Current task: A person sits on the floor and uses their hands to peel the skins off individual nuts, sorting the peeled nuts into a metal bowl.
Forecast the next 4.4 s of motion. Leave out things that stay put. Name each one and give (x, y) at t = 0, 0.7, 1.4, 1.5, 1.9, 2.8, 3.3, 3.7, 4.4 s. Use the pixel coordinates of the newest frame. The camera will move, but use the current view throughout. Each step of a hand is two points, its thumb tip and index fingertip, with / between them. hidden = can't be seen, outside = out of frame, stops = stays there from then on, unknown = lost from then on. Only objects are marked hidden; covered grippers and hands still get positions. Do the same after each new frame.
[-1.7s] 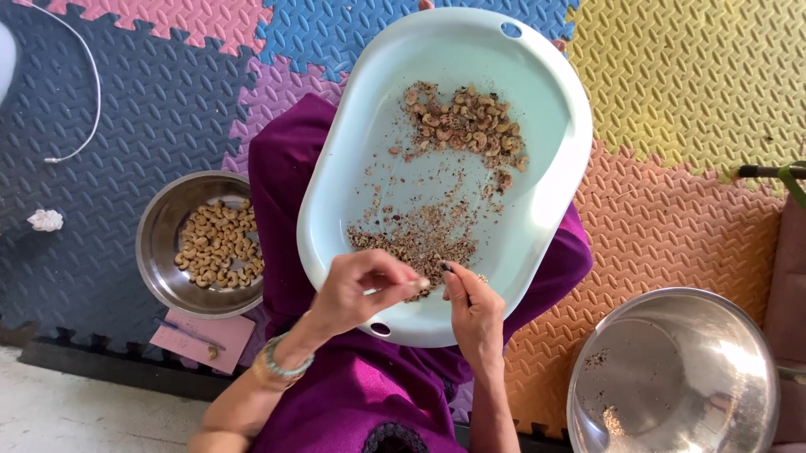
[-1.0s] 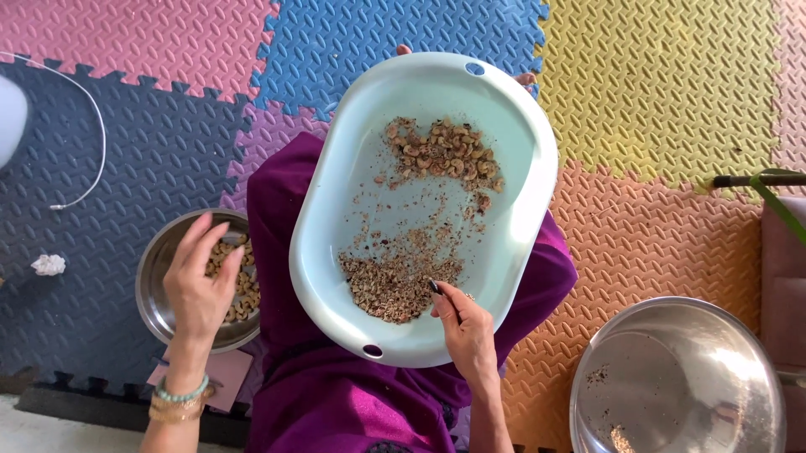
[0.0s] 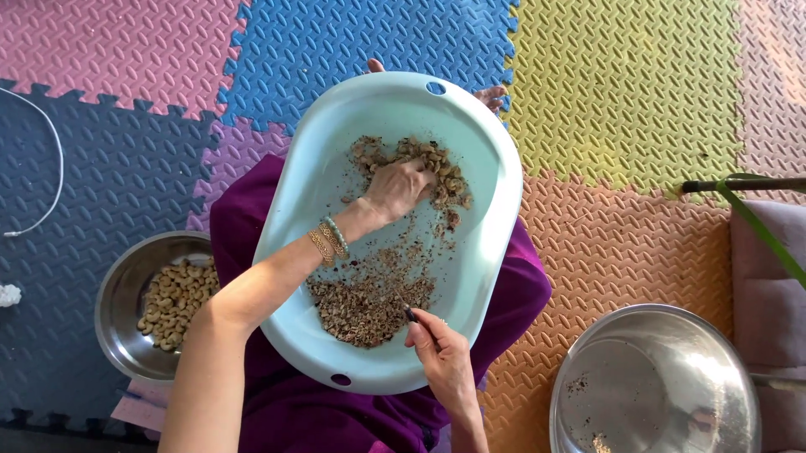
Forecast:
small black-handled knife: (412, 316) (418, 308) (431, 282) (423, 278) (419, 277) (415, 287) (412, 272) (413, 270) (409, 275)
cashew nut with skin patches: hidden hidden (403, 237) (401, 251) (404, 255) (400, 270) (396, 251) stops
left hand: (423, 186)/(423, 184) (421, 162)/(432, 157) (391, 250)/(407, 230) (387, 262)/(405, 243) (387, 269)/(407, 243) (391, 289)/(403, 263) (388, 266)/(402, 246) stops
right hand: (410, 331)/(408, 309) (419, 326)/(414, 304) (428, 300)/(431, 276) (423, 295)/(425, 272) (421, 293)/(421, 268) (420, 297)/(415, 278) (418, 281)/(410, 262) (419, 278)/(410, 262) (414, 284)/(407, 267)

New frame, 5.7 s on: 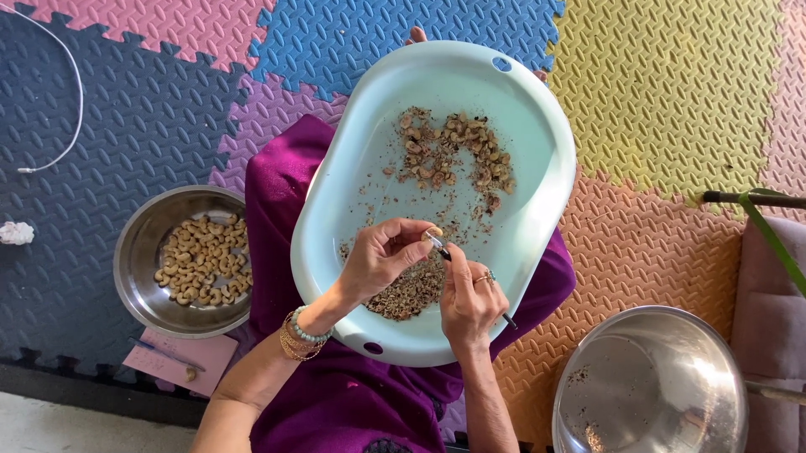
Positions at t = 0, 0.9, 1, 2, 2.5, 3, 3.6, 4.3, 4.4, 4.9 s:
small black-handled knife: (445, 253) (453, 245) (459, 261) (460, 265) (453, 274) (458, 272) (475, 252) (457, 260) (457, 262) (458, 268)
cashew nut with skin patches: (433, 233) (423, 229) (435, 241) hidden hidden hidden (431, 230) (442, 236) (444, 237) (446, 242)
left hand: (430, 247)/(432, 228) (423, 240)/(427, 223) (433, 249)/(436, 233) (433, 249)/(446, 241) (424, 257)/(438, 238) (420, 250)/(432, 234) (417, 235)/(429, 216) (429, 256)/(444, 221) (430, 258)/(445, 223) (439, 260)/(450, 235)
right hand: (450, 258)/(449, 245) (453, 253)/(451, 239) (438, 252)/(441, 240) (445, 264)/(447, 249) (437, 274)/(444, 254) (444, 274)/(452, 255) (470, 265)/(473, 241) (461, 275)/(457, 251) (461, 277)/(457, 253) (461, 281)/(458, 259)

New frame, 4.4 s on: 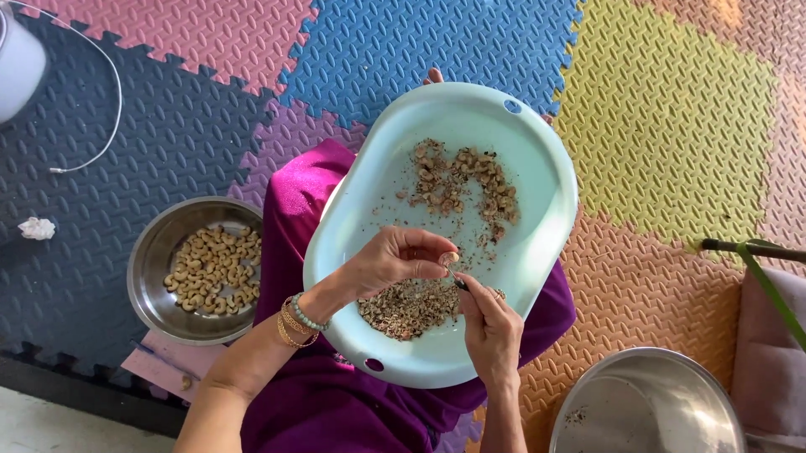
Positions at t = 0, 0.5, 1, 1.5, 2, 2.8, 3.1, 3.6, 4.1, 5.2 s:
small black-handled knife: (460, 283) (460, 288) (461, 289) (458, 288) (454, 286) (452, 285) (453, 291) (457, 290) (453, 293) (453, 307)
cashew nut with skin patches: (450, 258) (452, 262) (451, 263) (450, 263) (444, 262) (441, 265) (444, 270) (443, 272) (441, 270) (441, 282)
left hand: (436, 276)/(452, 245) (444, 279)/(456, 255) (445, 282)/(455, 257) (441, 281)/(455, 257) (440, 281)/(452, 254) (435, 283)/(445, 262) (439, 288)/(450, 264) (440, 290)/(447, 270) (436, 289)/(447, 266) (436, 303)/(448, 277)
right hand: (462, 298)/(460, 274) (462, 302)/(461, 280) (460, 298)/(461, 278) (459, 299)/(459, 280) (461, 294)/(460, 275) (461, 288)/(461, 274) (452, 301)/(454, 281) (461, 292)/(461, 280) (453, 302)/(457, 280) (452, 316)/(454, 295)

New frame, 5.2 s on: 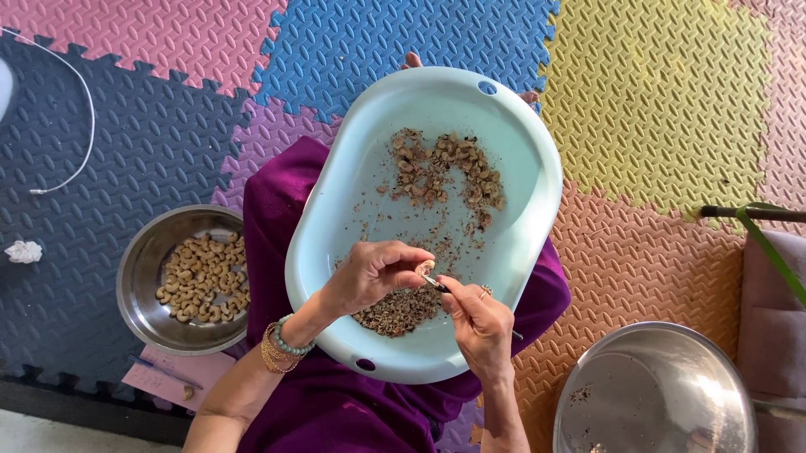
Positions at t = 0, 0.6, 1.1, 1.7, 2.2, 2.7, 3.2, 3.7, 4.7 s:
small black-handled knife: (442, 288) (443, 276) (451, 277) (443, 285) (443, 284) (439, 275) (443, 267) (441, 260) (433, 267)
cashew nut with skin patches: (426, 266) (428, 259) (418, 259) (428, 264) (424, 260) (421, 257) (422, 261) (419, 247) (416, 243)
left hand: (422, 287)/(432, 259) (422, 278)/(432, 251) (414, 279)/(425, 251) (421, 281)/(436, 258) (418, 280)/(431, 255) (417, 276)/(426, 252) (418, 280)/(428, 253) (412, 262)/(427, 236) (410, 259)/(418, 237)
right hand: (442, 297)/(442, 276) (444, 284)/(446, 265) (450, 287)/(456, 266) (442, 297)/(443, 276) (443, 294)/(445, 273) (440, 281)/(444, 263) (442, 279)/(446, 257) (442, 273)/(444, 253) (434, 279)/(435, 257)

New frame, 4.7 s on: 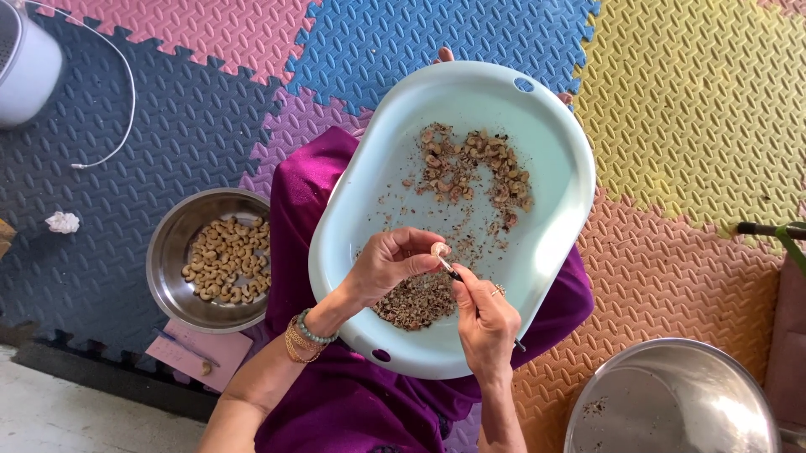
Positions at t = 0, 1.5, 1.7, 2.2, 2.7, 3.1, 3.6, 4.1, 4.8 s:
left hand: (433, 265)/(442, 244) (437, 271)/(439, 245) (433, 276)/(439, 249) (436, 275)/(429, 255) (432, 275)/(432, 250) (433, 276)/(428, 254) (440, 281)/(432, 261) (423, 261)/(424, 243) (430, 274)/(430, 255)
right hand: (455, 287)/(457, 264) (471, 281)/(468, 267) (455, 287)/(459, 267) (454, 285)/(457, 267) (450, 289)/(453, 269) (451, 284)/(457, 263) (459, 268)/(460, 257) (455, 285)/(452, 272) (457, 269)/(458, 255)

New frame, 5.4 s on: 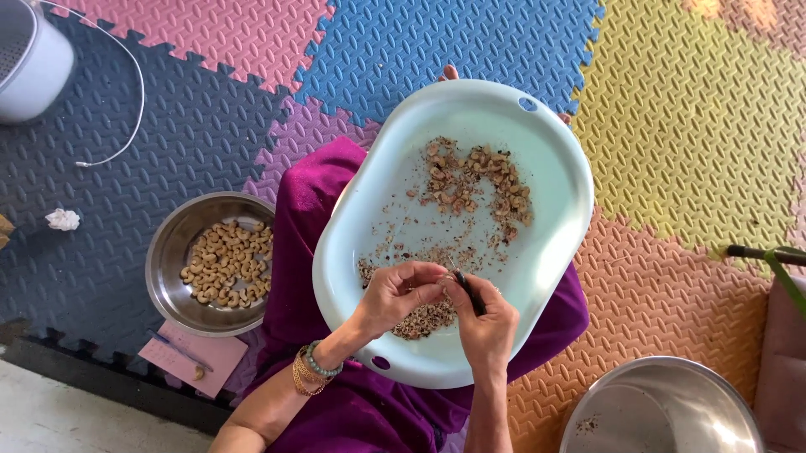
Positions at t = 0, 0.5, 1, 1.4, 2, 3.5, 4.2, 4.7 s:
small black-handled knife: (467, 291) (458, 285) (452, 288) (442, 289) (444, 288) (449, 292) (442, 293) (449, 288)
cashew nut with skin patches: (447, 279) (440, 275) (422, 263) (425, 263) (429, 264) (432, 265) (426, 276) (426, 287)
left hand: (437, 292)/(445, 274) (433, 295)/(443, 261) (416, 280)/(424, 249) (421, 280)/(426, 253) (422, 279)/(429, 254) (421, 281)/(429, 261) (417, 283)/(423, 267) (416, 294)/(425, 279)

